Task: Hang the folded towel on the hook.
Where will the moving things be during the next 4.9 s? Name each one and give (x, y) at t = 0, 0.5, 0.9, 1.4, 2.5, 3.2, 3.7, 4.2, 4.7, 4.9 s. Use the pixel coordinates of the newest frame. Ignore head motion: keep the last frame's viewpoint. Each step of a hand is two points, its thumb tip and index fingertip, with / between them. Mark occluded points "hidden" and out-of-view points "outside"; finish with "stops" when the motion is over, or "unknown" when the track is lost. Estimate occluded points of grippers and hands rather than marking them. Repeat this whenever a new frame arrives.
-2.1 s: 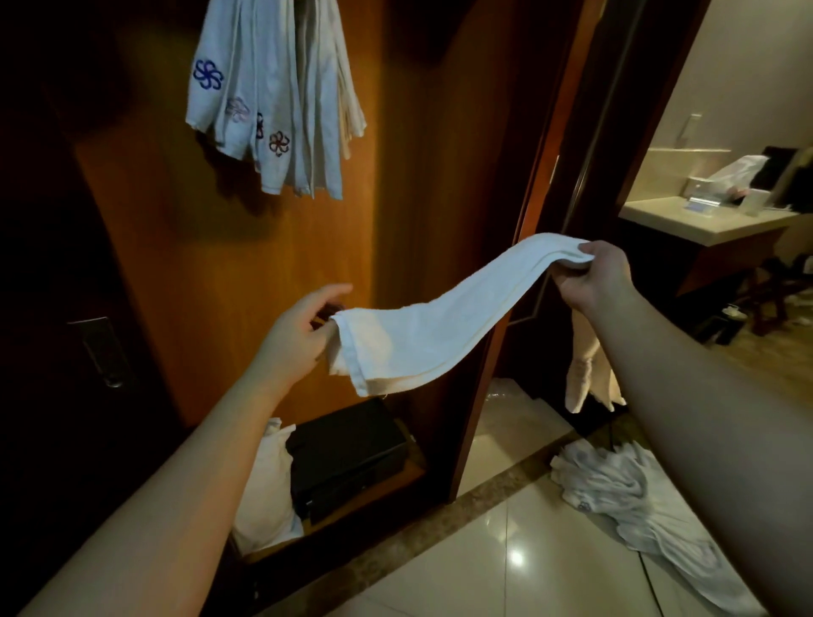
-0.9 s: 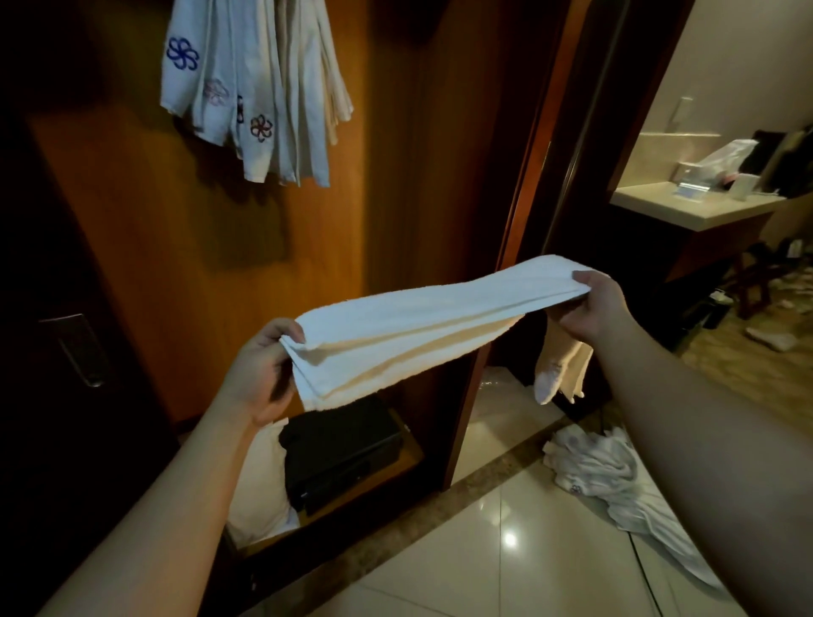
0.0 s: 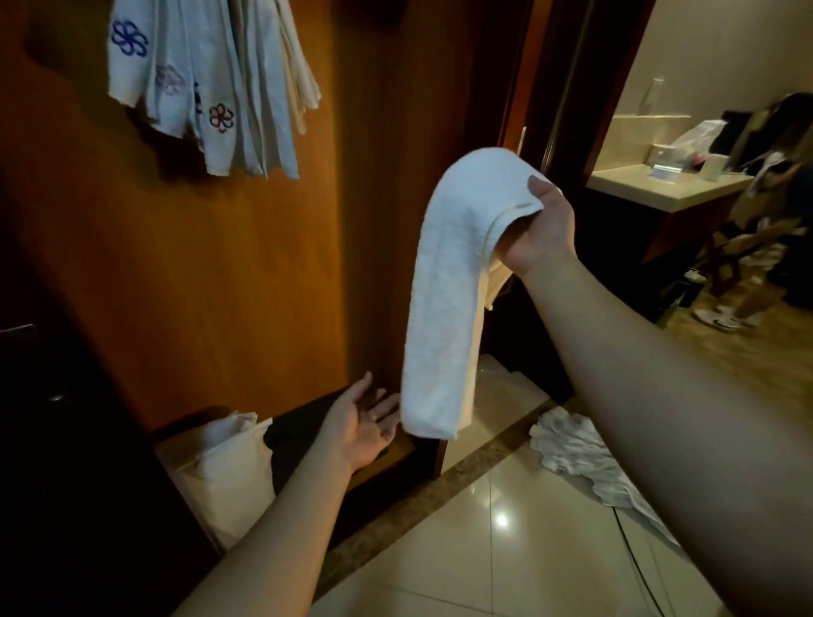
white towel with pale purple flower: (476, 197) (479, 146) (506, 178) (503, 200) (462, 138) (460, 43) outside outside outside outside
left hand: (378, 377)/(389, 391) (355, 341)/(389, 339) (299, 331)/(299, 320) (308, 349)/(303, 339) (399, 406)/(409, 413) (470, 132)/(455, 155) outside/(325, 15) outside outside outside
right hand: (516, 183)/(495, 188) (528, 117)/(502, 119) (551, 148)/(534, 148) (548, 179)/(542, 178) (471, 107)/(482, 117) outside/(445, 16) outside outside outside outside

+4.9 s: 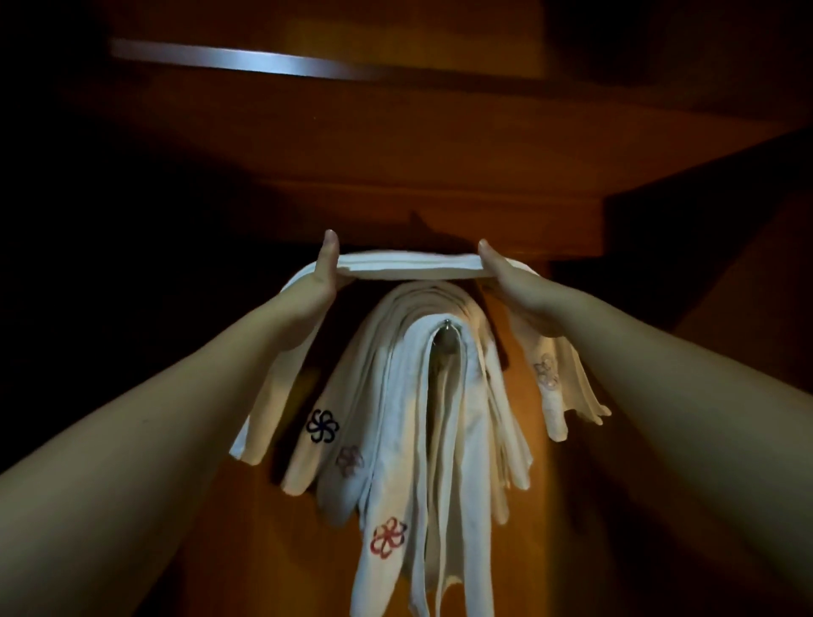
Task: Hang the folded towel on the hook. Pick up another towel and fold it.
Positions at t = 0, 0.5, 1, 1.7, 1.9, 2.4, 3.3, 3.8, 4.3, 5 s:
white towel with pale purple flower: (413, 265) (419, 274) (423, 278) (435, 284) (436, 287) (433, 316) hidden hidden hidden hidden
left hand: (334, 234)/(359, 267) (358, 246)/(373, 275) (370, 248)/(396, 286) (288, 372)/(312, 406) (289, 402)/(338, 459) outside unknown
right hand: (472, 237)/(472, 260) (470, 252)/(460, 275) (474, 261)/(471, 296) (503, 350)/(493, 378) (523, 387)/(514, 415) outside unknown

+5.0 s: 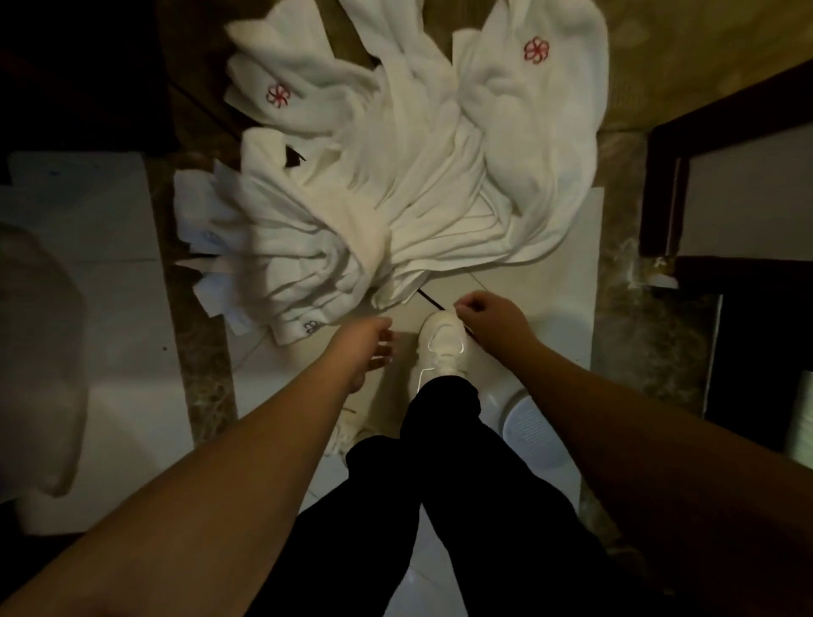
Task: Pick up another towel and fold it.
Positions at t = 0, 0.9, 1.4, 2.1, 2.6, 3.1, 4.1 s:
white towel with red flower: (426, 261) (422, 279) (468, 295) hidden hidden hidden hidden
left hand: (388, 325)/(392, 329) (403, 309)/(399, 312) (401, 307)/(410, 301) unknown
right hand: (457, 310)/(455, 313) (429, 296)/(425, 305) (540, 286)/(528, 292) unknown

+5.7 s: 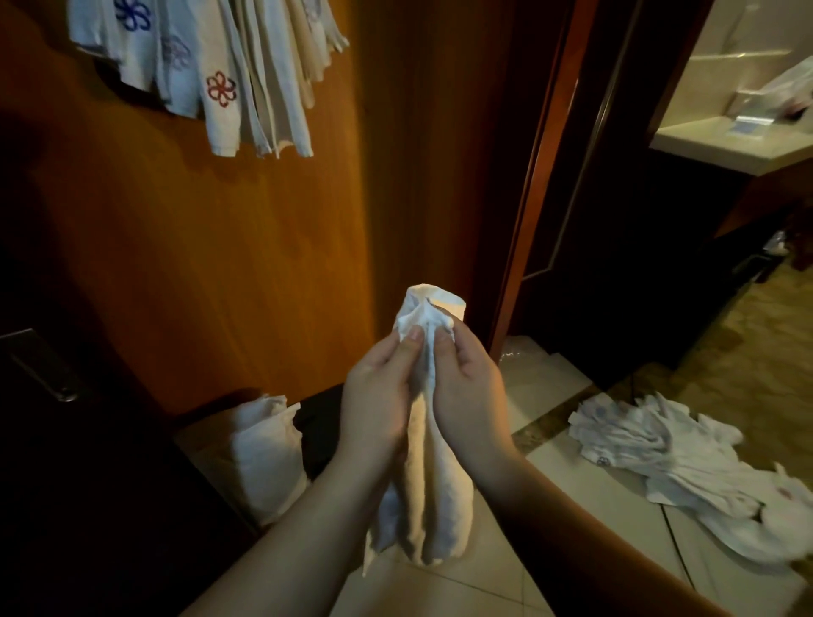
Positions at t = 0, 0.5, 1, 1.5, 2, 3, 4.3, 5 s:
white towel with red flower: (426, 426) (437, 433) (446, 404) (495, 417) (506, 403) (484, 430) (470, 410) (455, 441)
right hand: (440, 326)/(416, 323) (434, 348)/(441, 289) (472, 303)/(454, 293) (550, 278)/(521, 276) (606, 277)/(579, 273) (637, 260)/(595, 251) (610, 249)/(572, 252) (528, 340)/(505, 335)

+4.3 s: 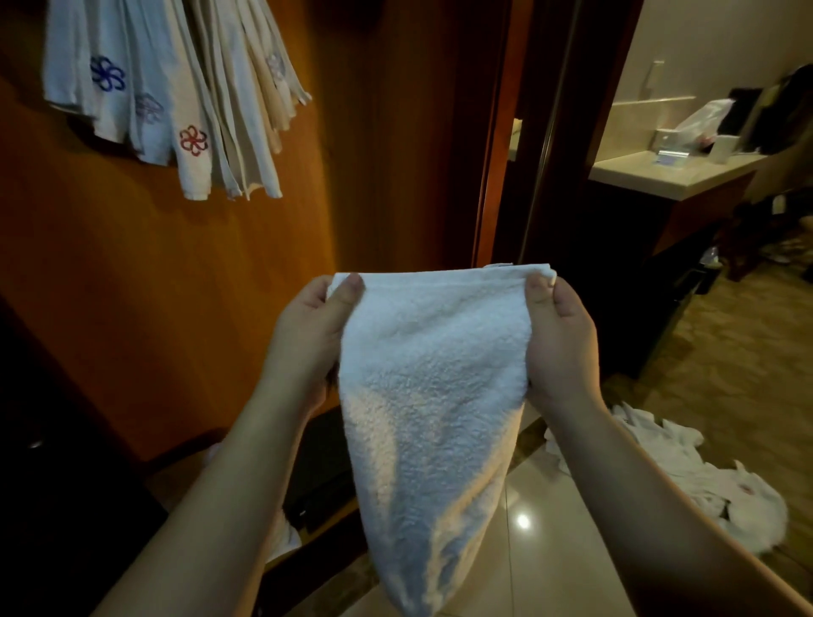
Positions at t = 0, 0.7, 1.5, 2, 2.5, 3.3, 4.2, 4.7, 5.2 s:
white towel with red flower: (432, 413) (425, 449) (413, 483) (419, 513) (461, 420) (448, 374) (444, 333) (420, 331) (421, 344)
left hand: (357, 272)/(367, 281) (367, 337)/(376, 345) (398, 398)/(400, 379) unknown
right hand: (536, 268)/(507, 272) (483, 351)/(465, 349) (422, 407)/(409, 393) (404, 450)/(408, 402) (458, 340)/(451, 298) (446, 325)/(432, 301) (443, 342)/(415, 324) (434, 370)/(410, 356) (437, 360)/(409, 356)

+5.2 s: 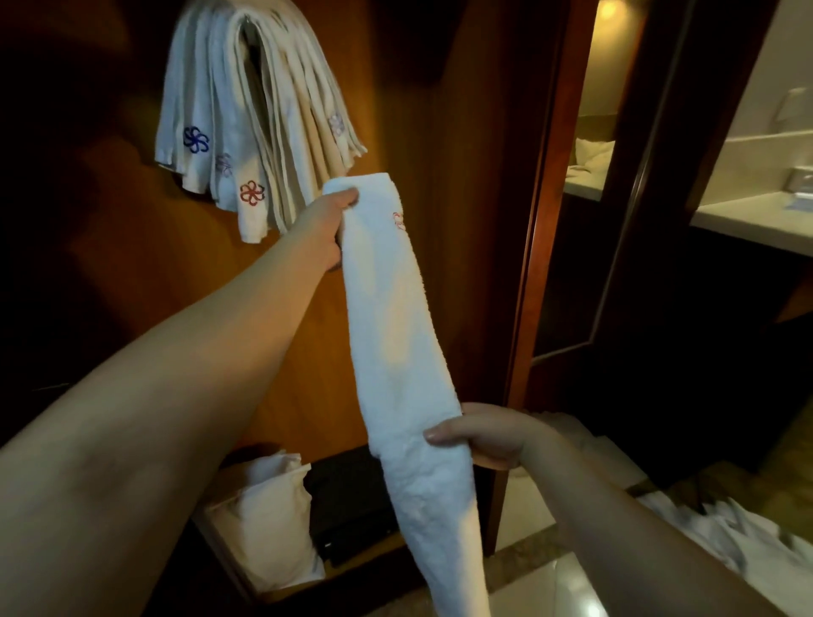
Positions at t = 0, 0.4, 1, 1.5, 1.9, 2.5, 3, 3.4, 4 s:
white towel with red flower: (413, 413) (434, 410) (433, 325) (465, 295) (444, 295) (426, 337) (425, 358) (419, 365) (399, 296)
left hand: (365, 198)/(348, 210) (366, 263)/(366, 286) (419, 367)/(403, 328) (320, 392)/(323, 401) (220, 332)/(231, 317) (260, 407)/(253, 405) (249, 396)/(258, 381) (224, 393)/(242, 416) (345, 473)/(344, 446)
right hand: (420, 437)/(402, 423) (440, 341)/(422, 337) (449, 264)/(453, 275) (517, 248)/(526, 261) (520, 254)/(519, 262) (509, 291)/(505, 290) (503, 318)/(491, 318) (506, 325)/(493, 328) (448, 269)/(442, 276)

